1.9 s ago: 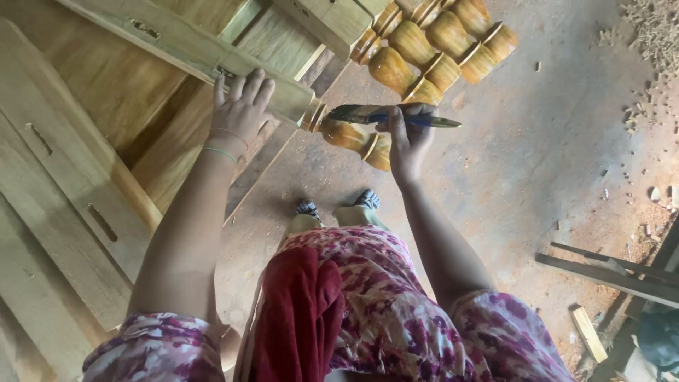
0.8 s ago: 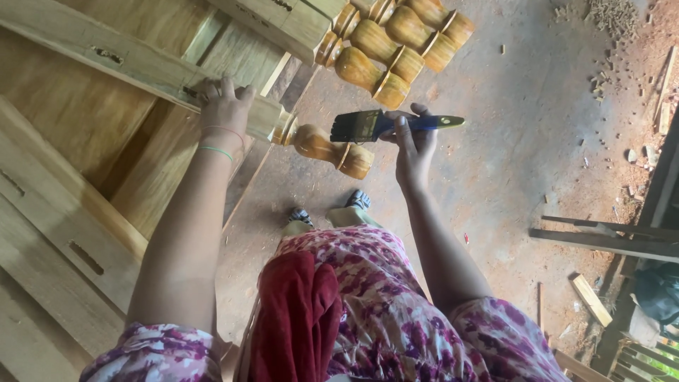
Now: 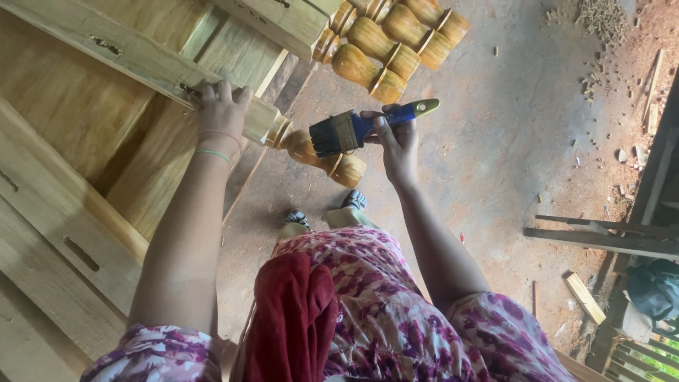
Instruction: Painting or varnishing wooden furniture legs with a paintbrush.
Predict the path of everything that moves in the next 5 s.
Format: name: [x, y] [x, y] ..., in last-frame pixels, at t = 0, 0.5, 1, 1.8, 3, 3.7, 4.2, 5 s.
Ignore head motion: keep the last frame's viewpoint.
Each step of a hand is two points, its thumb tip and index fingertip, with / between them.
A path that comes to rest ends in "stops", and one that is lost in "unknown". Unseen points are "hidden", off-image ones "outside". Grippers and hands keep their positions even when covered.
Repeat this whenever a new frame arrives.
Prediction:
blue-handled paintbrush: [370, 125] [382, 125] [377, 116] [330, 106] [344, 93] [337, 103] [339, 115] [332, 115]
wooden furniture leg with turned end: [185, 83] [185, 86] [186, 81] [187, 78] [188, 71] stops
left hand: [230, 131]/[245, 93] [231, 139]/[242, 94] [223, 117]/[246, 87] [235, 121]/[251, 84] [236, 114]/[249, 80] [237, 129]/[250, 82] [233, 120]/[251, 79] [231, 117]/[248, 84]
right hand: [379, 118]/[384, 108] [400, 111]/[401, 107] [402, 109]/[391, 105] [329, 103]/[337, 88] [350, 78]/[360, 76] [344, 90]/[356, 93] [345, 107]/[358, 100] [343, 103]/[342, 110]

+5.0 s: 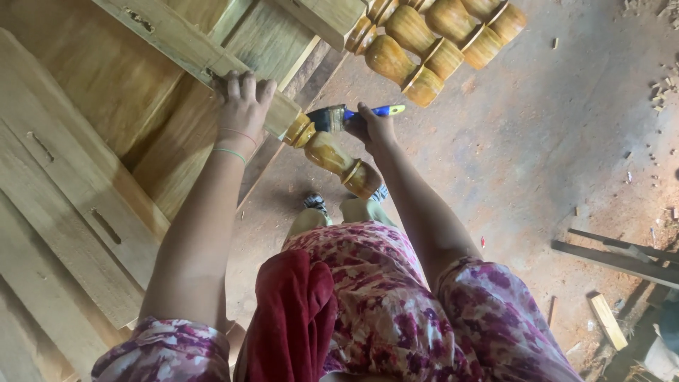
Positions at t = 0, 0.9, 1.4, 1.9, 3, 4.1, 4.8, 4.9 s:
blue-handled paintbrush: [350, 117] [353, 132] [373, 127] [368, 131] [393, 132] [388, 126] [406, 128] [408, 125]
left hand: [251, 112]/[269, 82] [246, 117]/[270, 80] [249, 115]/[268, 80] [249, 113]/[267, 79] [259, 97]/[267, 82] [259, 132]/[266, 83] [255, 116]/[268, 87] [252, 117]/[267, 87]
right hand: [362, 105]/[361, 112] [353, 131]/[363, 121] [379, 120]/[389, 109] [370, 126]/[377, 121] [389, 127]/[400, 118] [386, 115]/[396, 112] [403, 122]/[410, 118] [407, 115]/[413, 112]

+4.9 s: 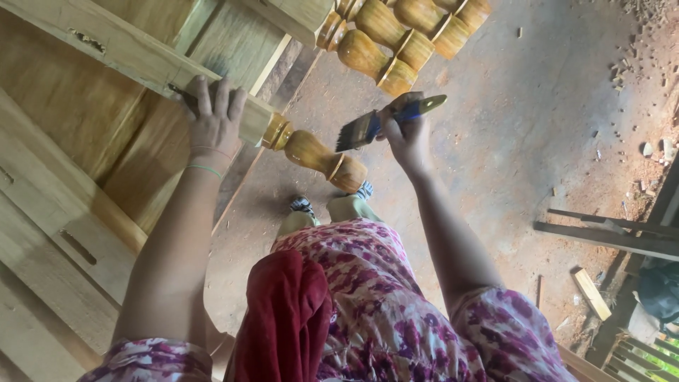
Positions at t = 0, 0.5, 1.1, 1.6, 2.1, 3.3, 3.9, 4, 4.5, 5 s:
blue-handled paintbrush: [386, 121] [374, 138] [358, 159] [372, 135] [418, 142] [487, 165] [488, 157] [491, 161] [500, 201] [502, 205]
wooden furniture leg with turned end: [178, 77] [172, 73] [176, 71] [174, 77] [179, 79] [239, 68] [252, 49] [239, 36] stops
left hand: [229, 122]/[241, 90] [230, 132]/[236, 81] [239, 133]/[241, 83] [241, 133]/[242, 78] [240, 134]/[244, 80] [229, 125]/[239, 99] [233, 106]/[249, 76] [249, 114]/[242, 70] [443, 293]/[440, 291] [456, 300]/[450, 306]
right hand: [385, 111]/[391, 107] [372, 137]/[380, 120] [356, 162]/[358, 149] [372, 131]/[378, 121] [420, 136]/[433, 130] [496, 160]/[505, 163] [482, 162]/[493, 157] [483, 167]/[496, 162] [504, 197]/[510, 201] [507, 203]/[513, 205]

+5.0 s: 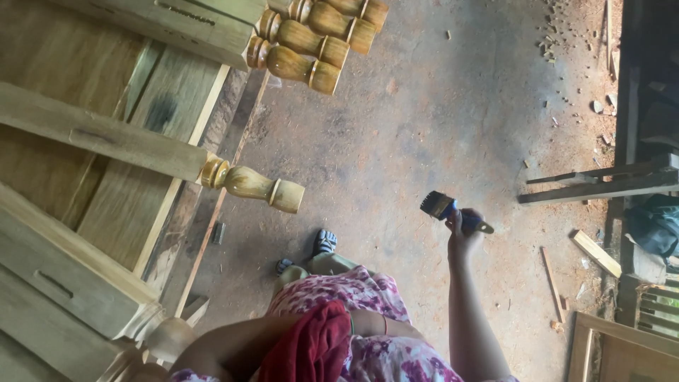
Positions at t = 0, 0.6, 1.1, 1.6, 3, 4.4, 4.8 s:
blue-handled paintbrush: [454, 212] [413, 157] [325, 175] [313, 129] [274, 171] [284, 151] [300, 161]
wooden furniture leg with turned end: [127, 143] [127, 143] [159, 171] [159, 162] [152, 165] [144, 165] [139, 170]
left hand: [418, 331]/[418, 336] [344, 303]/[345, 300] [171, 195]/[170, 160] [205, 205]/[183, 170] [188, 200]/[180, 171] [174, 203]/[170, 174] [171, 198]/[163, 174]
right hand: [458, 209]/[464, 209] [421, 148]/[430, 147] [326, 172]/[328, 158] [312, 109]/[327, 102] [272, 161]/[283, 154] [283, 139]/[292, 140] [302, 145]/[308, 137]

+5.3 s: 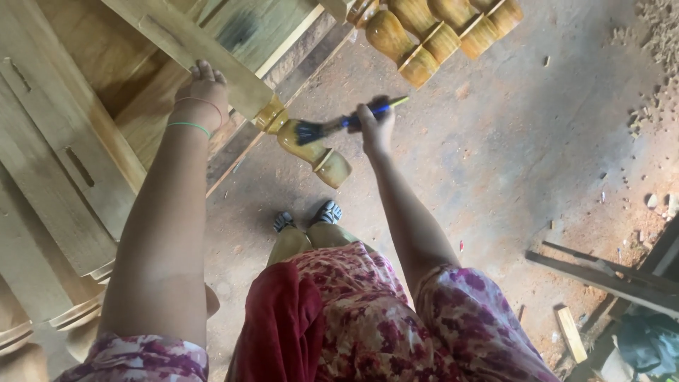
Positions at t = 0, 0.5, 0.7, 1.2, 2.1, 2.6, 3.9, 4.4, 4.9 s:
blue-handled paintbrush: [350, 121] [360, 118] [365, 108] [312, 116] [365, 150] [367, 196] [329, 164] [379, 155] [414, 183]
wooden furniture leg with turned end: [204, 53] [207, 56] [205, 58] [208, 60] [209, 62] [215, 66] [220, 66] [220, 65] [223, 62]
left hand: [208, 101]/[209, 63] [214, 90]/[205, 61] [210, 100]/[215, 71] [206, 104]/[219, 75] [212, 102]/[217, 77] [224, 106]/[221, 77] [225, 105]/[221, 76] [222, 98]/[227, 70] [226, 98]/[229, 68]
right hand: [359, 107]/[371, 100] [364, 101]/[372, 91] [373, 93]/[382, 86] [304, 115]/[309, 106] [365, 134]/[376, 137] [363, 192]/[378, 189] [322, 159]/[327, 159] [380, 148]/[387, 152] [422, 180]/[434, 182]

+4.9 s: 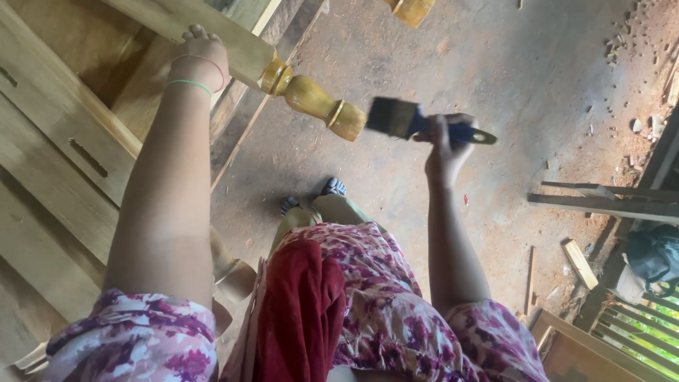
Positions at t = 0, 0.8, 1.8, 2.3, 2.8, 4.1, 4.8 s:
blue-handled paintbrush: [426, 125] [348, 173] [400, 115] [406, 127] [411, 103] [356, 137] [325, 190]
wooden furniture leg with turned end: [199, 28] [197, 26] [180, 28] [168, 31] [178, 48] [190, 54] [194, 54]
left hand: [210, 69]/[206, 35] [209, 65]/[206, 31] [193, 39]/[187, 42] [215, 43]/[130, 25] [201, 67]/[152, 58] [221, 66]/[164, 34] [220, 68]/[166, 32]
right hand: [435, 120]/[447, 121] [345, 178]/[358, 170] [430, 111]/[418, 117] [428, 124]/[420, 125] [432, 94]/[425, 98] [356, 131]/[359, 117] [315, 211]/[313, 204]

